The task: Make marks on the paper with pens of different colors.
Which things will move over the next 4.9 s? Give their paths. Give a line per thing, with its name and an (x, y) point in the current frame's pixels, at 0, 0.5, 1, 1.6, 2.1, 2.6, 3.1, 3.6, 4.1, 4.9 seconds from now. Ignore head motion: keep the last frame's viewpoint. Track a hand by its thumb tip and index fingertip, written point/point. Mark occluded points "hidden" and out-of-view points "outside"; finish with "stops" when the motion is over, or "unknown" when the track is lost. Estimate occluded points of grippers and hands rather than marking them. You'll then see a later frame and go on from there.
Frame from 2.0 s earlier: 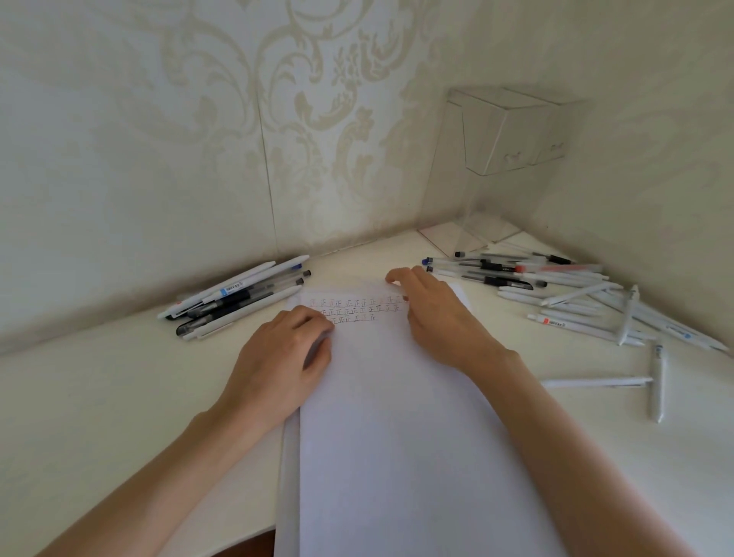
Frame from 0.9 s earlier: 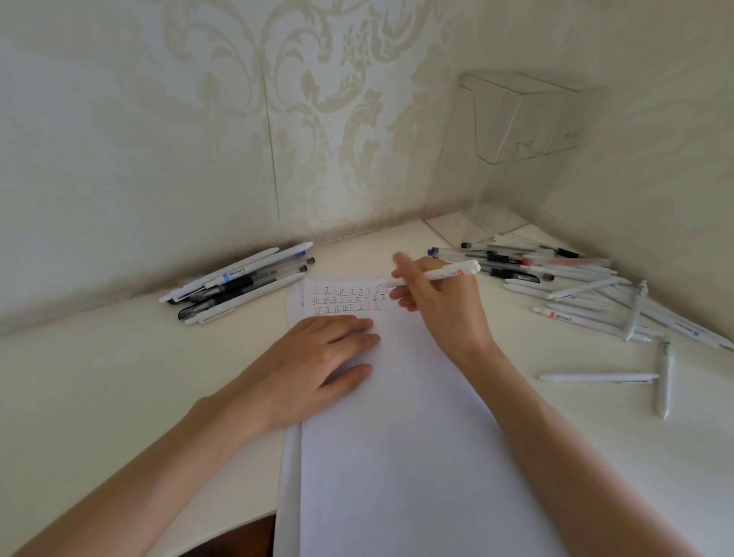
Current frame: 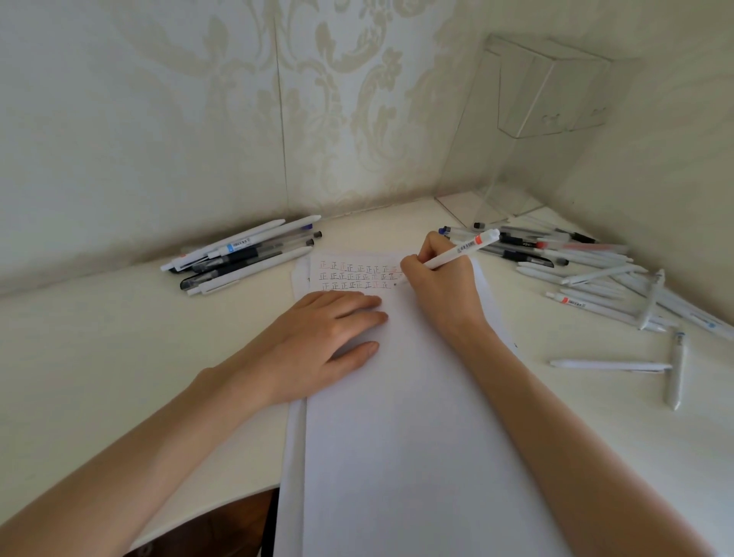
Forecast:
white pen with orange label: (452, 254) (456, 253) (383, 311) (637, 459) outside hidden hidden hidden hidden hidden
white pen with blue label: (677, 368) (677, 368) (677, 368) (677, 368) (677, 368) (698, 359) (668, 297) (489, 264) (444, 248) (458, 252)
left hand: (375, 343)/(380, 319) (372, 341)/(380, 318) (388, 374)/(401, 315) outside/(703, 450) outside/(666, 479) (663, 460)/(610, 382) (514, 376)/(497, 327) (398, 340)/(389, 327) (388, 346)/(389, 325) (393, 344)/(400, 313)
right hand: (411, 262)/(430, 268) (412, 259)/(433, 268) (394, 283)/(366, 257) (665, 384)/(636, 368) outside (702, 353)/(695, 367) (668, 322)/(667, 301) (420, 244)/(455, 270) (455, 201)/(413, 254) (398, 258)/(418, 277)

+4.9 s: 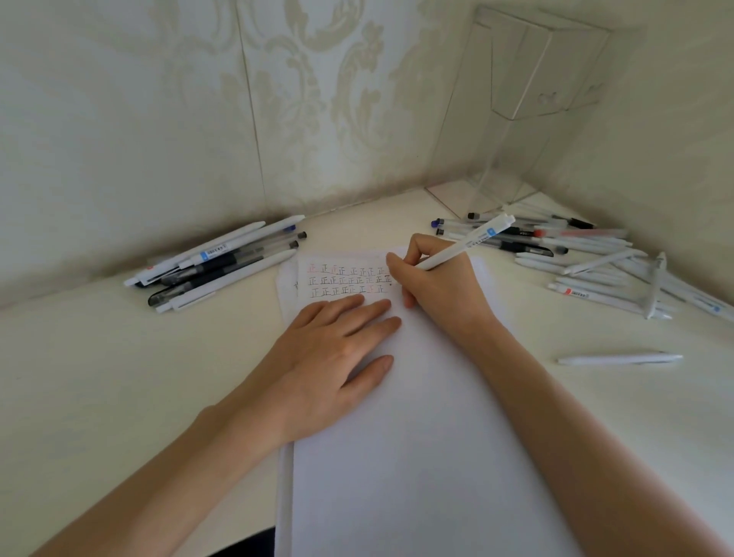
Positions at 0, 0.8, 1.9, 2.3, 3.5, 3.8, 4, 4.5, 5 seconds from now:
white pen with blue label: (456, 248) (452, 248) (378, 308) (327, 244) (229, 249) stops
clear pen with black grip and printed cap: (502, 245) (502, 245) (502, 245) (502, 245) (482, 228) (414, 237) (390, 259) (406, 274) (481, 250)
left hand: (391, 354)/(397, 317) (392, 355)/(401, 314) (402, 385)/(404, 311) (305, 274)/(321, 266) (349, 321)/(365, 318) (361, 290)/(337, 249) (347, 286)/(343, 286) (377, 298)/(355, 298) (392, 349)/(384, 309)
right hand: (391, 257)/(413, 277) (391, 262)/(412, 279) (370, 258)/(367, 239) (387, 243)/(388, 203) (477, 234)/(469, 230) (422, 222)/(433, 223) (392, 248)/(401, 251) (379, 258)/(395, 271) (430, 259)/(452, 266)

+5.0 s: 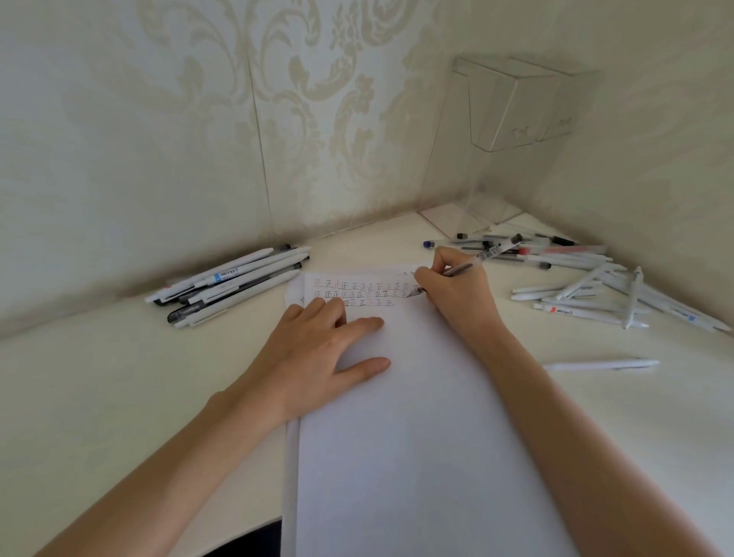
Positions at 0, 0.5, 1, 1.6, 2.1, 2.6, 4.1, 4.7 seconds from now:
clear pen with black grip and printed cap: (464, 266) (451, 272) (450, 272) (459, 273) (426, 276) (404, 287) (262, 262) (262, 262)
frosted pen with black end: (516, 261) (516, 261) (516, 261) (516, 261) (516, 261) (516, 261) (392, 286) (393, 283)
left hand: (386, 357)/(379, 321) (385, 351)/(380, 320) (385, 349)/(380, 323) (338, 316)/(344, 302) (360, 313)/(353, 300) (352, 314)/(355, 293) (360, 309)/(354, 285) (353, 309)/(352, 302)
right hand: (421, 276)/(440, 281) (409, 282)/(426, 289) (410, 283)/(428, 290) (398, 261)/(422, 272) (389, 256)/(399, 289) (371, 267)/(379, 298) (386, 265)/(382, 282) (377, 286)/(385, 287)

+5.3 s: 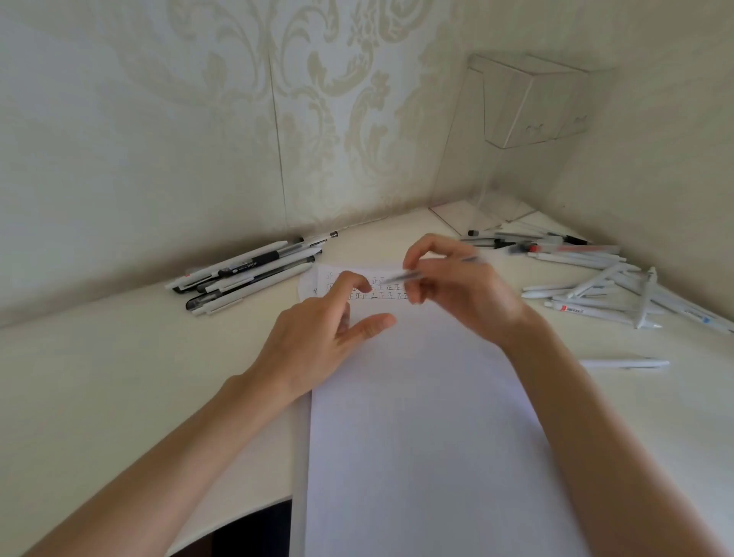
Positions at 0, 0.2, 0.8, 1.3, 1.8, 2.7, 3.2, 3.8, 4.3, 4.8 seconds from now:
frosted pen with black end: (430, 271) (492, 260) (463, 270) (465, 268) (466, 268) (427, 282) (348, 225) (262, 251) stops
clear pen with black grip and cap: (499, 243) (499, 243) (499, 243) (499, 243) (499, 243) (499, 243) (499, 243) (512, 243) (509, 232) (426, 298)
left hand: (395, 313)/(369, 293) (401, 335)/(385, 298) (405, 346)/(396, 328) (402, 343)/(395, 329) (396, 342)/(392, 324) (375, 314)/(372, 305) (308, 259)/(311, 246) (390, 343)/(391, 316) (388, 344)/(393, 319) (391, 325)/(382, 308)
right hand: (415, 268)/(410, 272) (431, 254)/(444, 276) (424, 277)/(443, 287) (426, 278)/(443, 286) (427, 279)/(447, 283) (393, 260)/(413, 288) (423, 238)/(410, 248) (509, 256)/(492, 231) (499, 230)/(498, 224) (416, 298)/(426, 298)

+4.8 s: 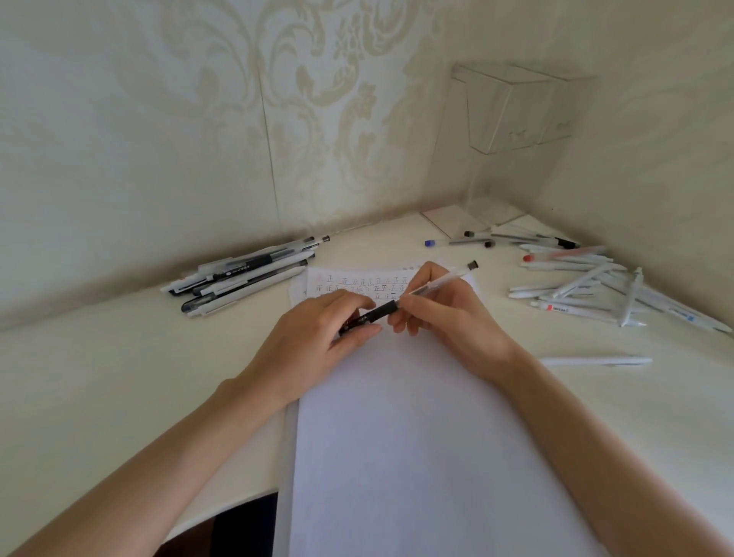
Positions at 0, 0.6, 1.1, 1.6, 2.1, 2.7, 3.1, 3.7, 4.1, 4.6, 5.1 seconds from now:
clear pen with black grip and cap: (409, 296) (418, 307) (469, 265) (464, 269) (463, 269) (461, 268) (425, 288) (405, 273) (256, 250) (261, 261) (261, 261)
clear pen with blue end: (460, 241) (460, 241) (460, 241) (460, 241) (460, 241) (460, 241) (460, 241) (460, 241) (460, 241) (463, 245) (469, 215)
left hand: (377, 323)/(370, 308) (386, 327)/(370, 307) (387, 342)/(386, 319) (385, 339)/(385, 318) (386, 339)/(385, 319) (354, 309)/(354, 286) (373, 318)/(374, 307) (354, 292)/(354, 285) (234, 262)/(229, 249) (380, 350)/(395, 332) (381, 323)/(375, 297)
right hand: (401, 298)/(411, 298) (405, 305)/(383, 308) (434, 273)/(447, 277) (431, 273)/(447, 279) (429, 273)/(445, 280) (419, 268)/(439, 277) (384, 280)/(408, 295) (369, 270)/(378, 284) (397, 258)/(401, 267) (476, 249)/(464, 234) (462, 213)/(467, 225)

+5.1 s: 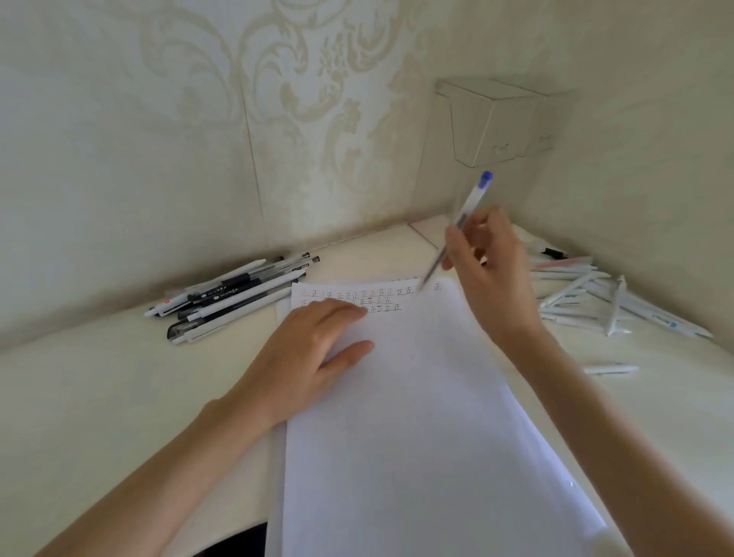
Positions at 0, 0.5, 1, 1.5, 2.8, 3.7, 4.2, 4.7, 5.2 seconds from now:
clear pen with blue end: (456, 230) (394, 311) (418, 295) (455, 275) (453, 279) (440, 283) (431, 284) (238, 269) (246, 270)
left hand: (371, 340)/(365, 312) (358, 331)/(357, 325) (370, 332)/(343, 309) (411, 344)/(405, 313) (362, 331)/(389, 294) (395, 320)/(389, 312) (380, 313)/(380, 308) (199, 282)/(200, 265) (410, 338)/(412, 319)
right hand: (449, 228)/(455, 240) (374, 313)/(376, 313) (416, 282)/(389, 293) (422, 284)/(433, 291) (419, 287)/(436, 291) (403, 286)/(430, 291) (388, 289)/(413, 298) (385, 267)/(386, 279) (549, 273)/(540, 251)

